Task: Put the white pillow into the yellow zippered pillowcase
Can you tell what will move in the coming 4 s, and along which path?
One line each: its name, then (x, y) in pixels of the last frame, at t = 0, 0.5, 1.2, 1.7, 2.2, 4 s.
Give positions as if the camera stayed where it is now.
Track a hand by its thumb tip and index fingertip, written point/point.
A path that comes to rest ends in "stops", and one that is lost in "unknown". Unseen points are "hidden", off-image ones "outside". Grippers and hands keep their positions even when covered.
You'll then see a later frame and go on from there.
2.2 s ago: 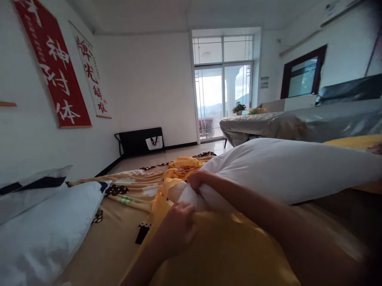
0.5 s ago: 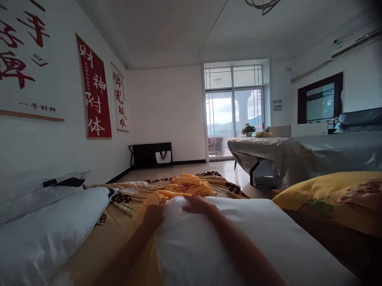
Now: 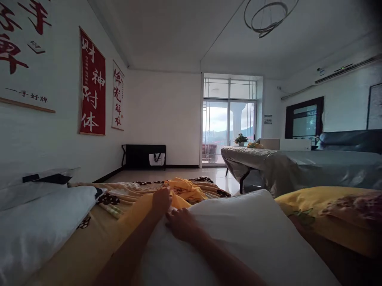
white pillow: (230, 238) (234, 252) (237, 261) (238, 258) (229, 260) (224, 260)
yellow zippered pillowcase: (140, 222) (139, 231) (122, 261) (129, 267) hidden (133, 275)
left hand: (168, 195)/(169, 191) (183, 214)/(186, 212) outside (195, 267)/(199, 266) unknown
right hand: (167, 224)/(166, 217) (176, 217)/(173, 213) (196, 281)/(180, 269) (182, 262)/(176, 259) outside/(184, 285) outside/(177, 281)

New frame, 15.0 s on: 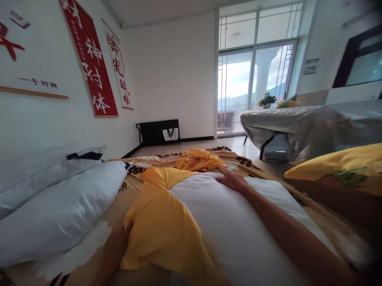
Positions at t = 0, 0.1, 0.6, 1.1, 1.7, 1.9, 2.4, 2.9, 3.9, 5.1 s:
white pillow: (239, 222) (242, 221) (266, 197) (306, 232) (295, 216) (285, 207) (277, 206) (282, 205) (276, 209) hidden
yellow zippered pillowcase: (161, 226) (158, 224) (156, 176) (141, 198) (139, 196) (151, 188) (159, 184) (156, 189) (179, 174) hidden
left hand: (127, 235)/(130, 224) (121, 237)/(128, 223) (135, 203)/(131, 202) (184, 218)/(179, 204) (190, 173)/(186, 172) (218, 168)/(219, 166) (226, 191)/(223, 192) (215, 226)/(219, 210) (119, 183)/(123, 172) unknown
right hand: (217, 179)/(223, 179) (221, 173)/(226, 173) (246, 163)/(261, 171) (256, 211)/(258, 200) (212, 212)/(205, 181) (214, 190)/(210, 180) (232, 149)/(222, 149) (177, 159)/(183, 165) (235, 135)/(232, 139) unknown

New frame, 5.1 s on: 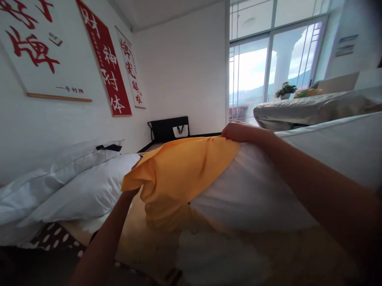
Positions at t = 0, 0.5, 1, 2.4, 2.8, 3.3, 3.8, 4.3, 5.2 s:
white pillow: hidden (268, 179) (241, 170) (260, 163) (260, 163) (271, 167) (266, 167) (261, 164) (264, 167)
yellow zippered pillowcase: hidden hidden (188, 175) (192, 181) (190, 176) (190, 182) (188, 176) (192, 175) (194, 180)

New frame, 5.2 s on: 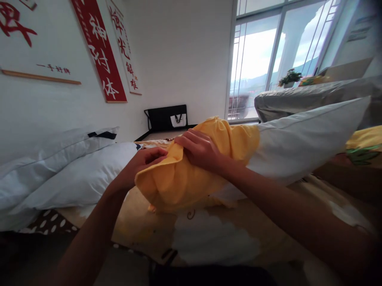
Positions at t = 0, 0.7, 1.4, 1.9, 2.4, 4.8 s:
white pillow: (269, 155) (268, 154) (259, 150) (257, 150) (257, 152) (254, 153)
yellow zippered pillowcase: (191, 168) (188, 163) (181, 162) (185, 162) (180, 162) (178, 162)
left hand: (167, 158)/(168, 160) (164, 141)/(160, 149) (152, 148)/(149, 148) (160, 157)/(155, 151) (152, 145)/(146, 147) (138, 150)/(139, 152)
right hand: (181, 142)/(176, 147) (172, 157)/(170, 150) (186, 140)/(175, 137) (197, 120)/(195, 126) (199, 121)/(196, 121) (166, 142)/(169, 148)

